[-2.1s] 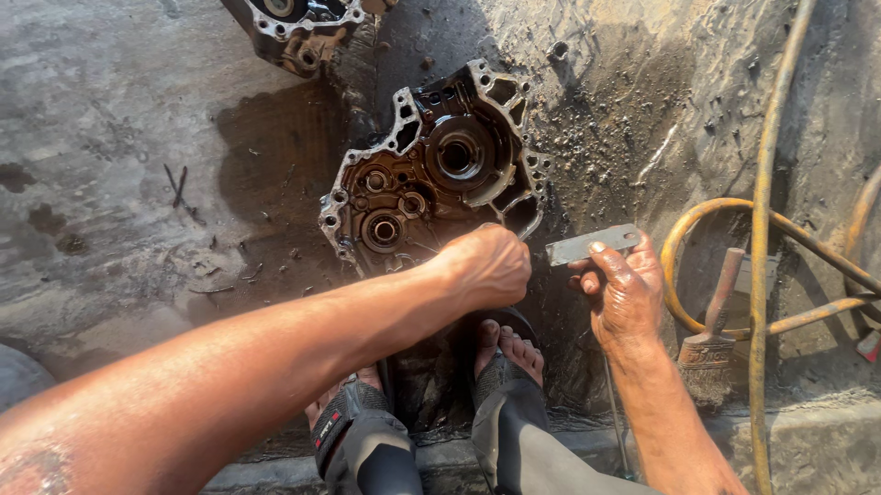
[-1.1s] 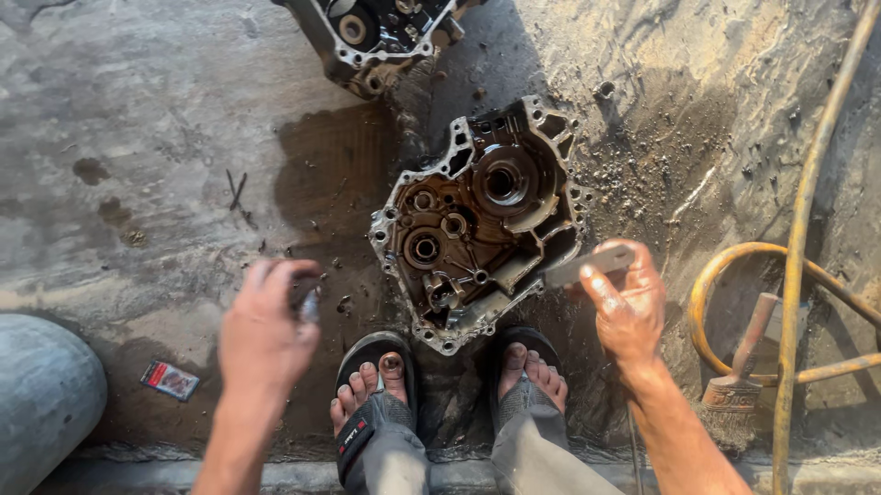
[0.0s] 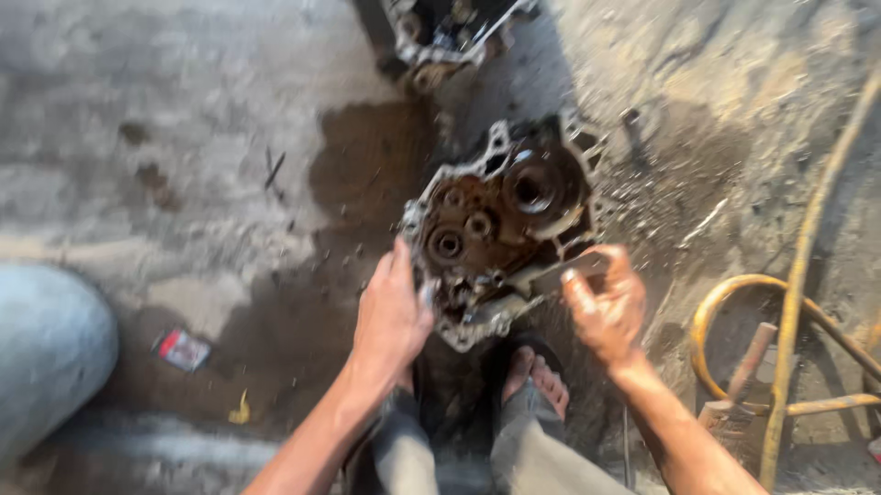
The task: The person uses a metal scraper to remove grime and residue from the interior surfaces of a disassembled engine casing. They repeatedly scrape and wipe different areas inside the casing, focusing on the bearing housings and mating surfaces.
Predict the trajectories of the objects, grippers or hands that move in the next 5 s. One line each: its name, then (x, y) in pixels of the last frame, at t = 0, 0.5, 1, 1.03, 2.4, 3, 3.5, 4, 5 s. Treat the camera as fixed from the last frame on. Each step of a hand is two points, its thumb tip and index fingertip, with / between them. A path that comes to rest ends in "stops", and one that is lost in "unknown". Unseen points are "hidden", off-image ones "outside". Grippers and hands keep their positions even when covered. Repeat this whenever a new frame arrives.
flat metal scraper blade: (569, 272) (542, 272) (636, 281) (634, 281) (640, 288) (640, 285) (639, 279) (652, 236) (586, 250)
left hand: (424, 289)/(400, 230) (430, 284)/(395, 228) (517, 300)/(523, 281) (518, 298)/(522, 284) (531, 283)/(531, 270) (514, 320)/(511, 309) (356, 267)/(357, 253) (361, 261)/(338, 234) (461, 286)/(450, 227)
right hand: (575, 263)/(589, 245) (551, 269)/(564, 246) (638, 285)/(655, 269) (637, 286)/(653, 270) (643, 289)/(654, 274) (643, 290)/(656, 271) (640, 281)/(651, 266) (643, 242)/(671, 222) (582, 254)/(601, 234)

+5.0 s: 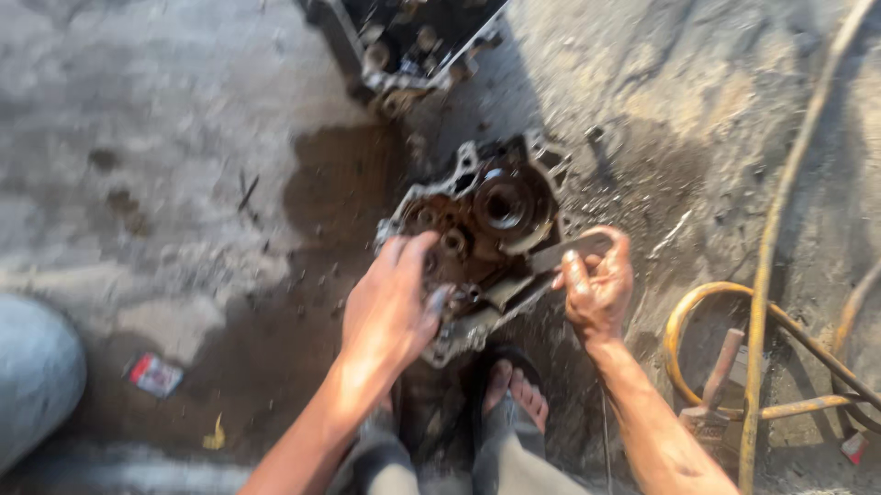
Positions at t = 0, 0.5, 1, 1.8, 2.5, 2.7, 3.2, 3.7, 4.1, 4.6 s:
flat metal scraper blade: (570, 252) (594, 236) (592, 233) (645, 261) (642, 284) (639, 280) (638, 279) (638, 282) (624, 283) (623, 284)
oily brown engine casing half: (476, 247) (481, 242) (481, 230) stops
left hand: (444, 290)/(432, 232) (462, 300)/(463, 249) (518, 251)/(537, 238) (538, 247)/(527, 239) (539, 255)/(530, 250) (544, 250)/(538, 250) (521, 241)/(521, 227) (477, 221)/(473, 206) (502, 246)/(514, 230) (535, 239)/(529, 242)
right hand: (566, 256)/(583, 235) (595, 236)/(605, 213) (603, 233)/(607, 215) (651, 263)/(658, 244) (649, 287)/(656, 268) (648, 281)/(655, 265) (647, 281)/(651, 264) (646, 284)/(651, 266) (630, 286)/(635, 267) (626, 287)/(633, 267)

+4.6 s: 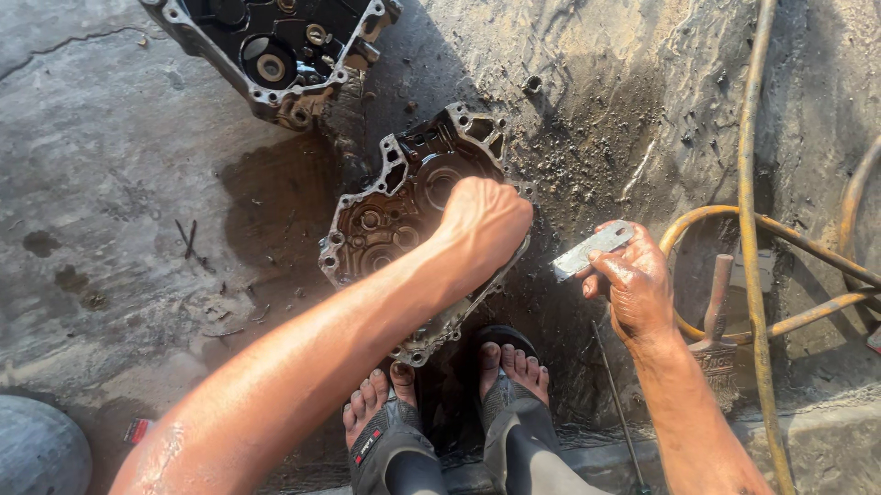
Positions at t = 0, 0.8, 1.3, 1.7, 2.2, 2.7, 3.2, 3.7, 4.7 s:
flat metal scraper blade: (592, 250) (594, 251) (593, 251) (595, 255) (594, 253) (596, 248) (551, 257) (544, 266) (537, 234)
left hand: (490, 227)/(485, 231) (481, 236)/(479, 232) (458, 221)/(457, 215) (487, 234)/(487, 234) (501, 228)/(494, 222) (499, 240)/(492, 219) (533, 261)/(507, 276) (531, 265)/(520, 265) (468, 313)/(465, 289)
right hand: (595, 254)/(600, 229) (599, 253)/(602, 231) (600, 255)/(602, 233) (598, 258)/(603, 233) (597, 256)/(600, 234) (600, 251)/(606, 230) (548, 264)/(553, 257) (563, 310)/(540, 255) (534, 248)/(538, 219)

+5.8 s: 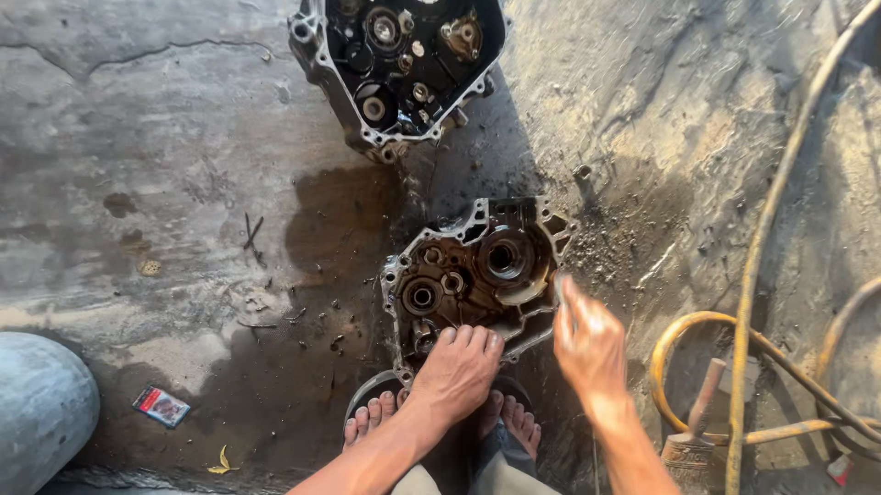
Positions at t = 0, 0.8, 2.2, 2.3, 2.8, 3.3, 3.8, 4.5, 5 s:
flat metal scraper blade: (564, 300) (564, 311) (568, 354) (578, 320) (575, 332) (584, 332) (577, 336) (577, 335) (576, 307)
right hand: (563, 307)/(564, 280) (562, 313)/(564, 283) (567, 339)/(568, 307) (573, 338)/(574, 313) (573, 339)/(575, 315) (572, 342)/(573, 316) (579, 334)/(579, 305) (578, 333)/(577, 300) (571, 320)/(574, 291)

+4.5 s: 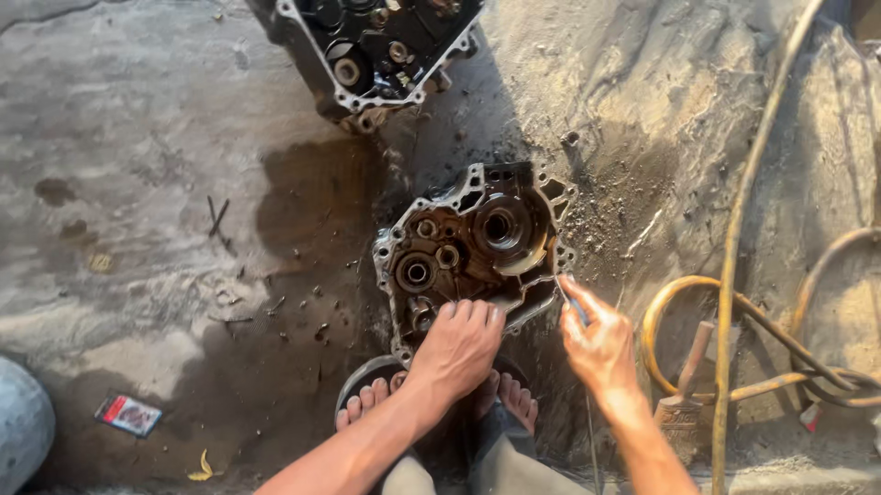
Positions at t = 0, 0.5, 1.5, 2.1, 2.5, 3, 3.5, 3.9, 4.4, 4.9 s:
flat metal scraper blade: (571, 301) (573, 274) (596, 290) (581, 274) (580, 284) (540, 282) (592, 286) (581, 280) (585, 287) (594, 303)
left hand: (488, 329)/(491, 313) (489, 331)/(492, 315) (490, 323)/(491, 307) (490, 325)/(493, 309) (491, 325)/(493, 308) (491, 323)/(492, 310) (490, 325)/(493, 309) (489, 324)/(493, 308) (518, 331)/(497, 303) (552, 298)/(546, 294)
right hand: (573, 299)/(571, 267) (567, 287)/(570, 258) (595, 297)/(600, 284) (586, 278)/(596, 283) (580, 288)/(595, 292) (552, 292)/(549, 301) (597, 290)/(608, 307) (589, 289)/(598, 291) (589, 290)/(585, 299) (600, 309)/(595, 326)

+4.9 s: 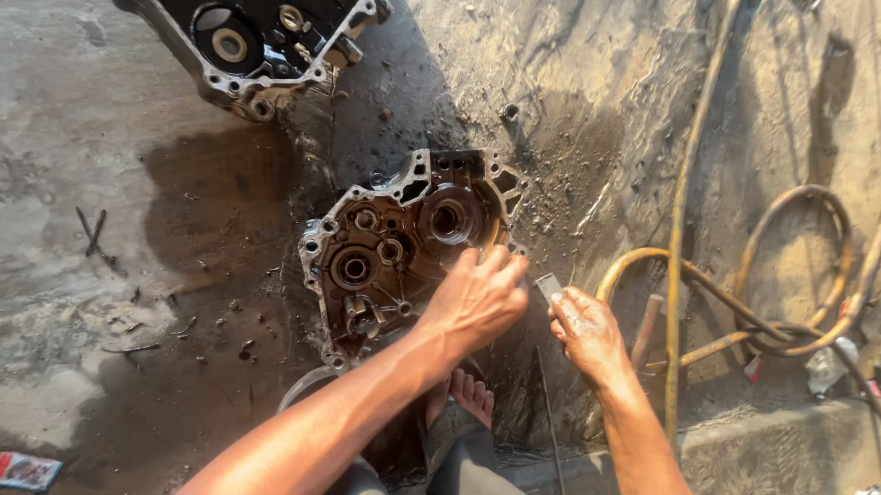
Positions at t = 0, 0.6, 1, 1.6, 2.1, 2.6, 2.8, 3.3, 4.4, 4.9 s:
flat metal scraper blade: (551, 290) (558, 284) (555, 267) (532, 273) (531, 244) (534, 243) (526, 249) (563, 256) (533, 294) (529, 297)
oily brown engine casing half: (412, 253) (412, 253) (412, 253) (425, 261) (429, 260) (425, 265) (421, 265) (420, 259) (348, 247) (349, 249)
left hand: (507, 295)/(502, 291) (496, 281)/(492, 263) (475, 263)/(458, 250) (447, 357)/(456, 266) (450, 352)/(458, 269) (439, 348)/(459, 269) (442, 352)/(462, 271) (439, 351)/(456, 271) (455, 322)/(454, 306) (460, 329)/(457, 311)
right hand: (557, 296)/(554, 314) (562, 292)/(561, 310) (560, 280)/(552, 262) (529, 285)/(534, 263) (522, 244)/(528, 233) (533, 245)/(543, 230) (524, 242)/(532, 230) (554, 273)/(575, 247) (525, 306)/(535, 277) (521, 308)/(530, 279)

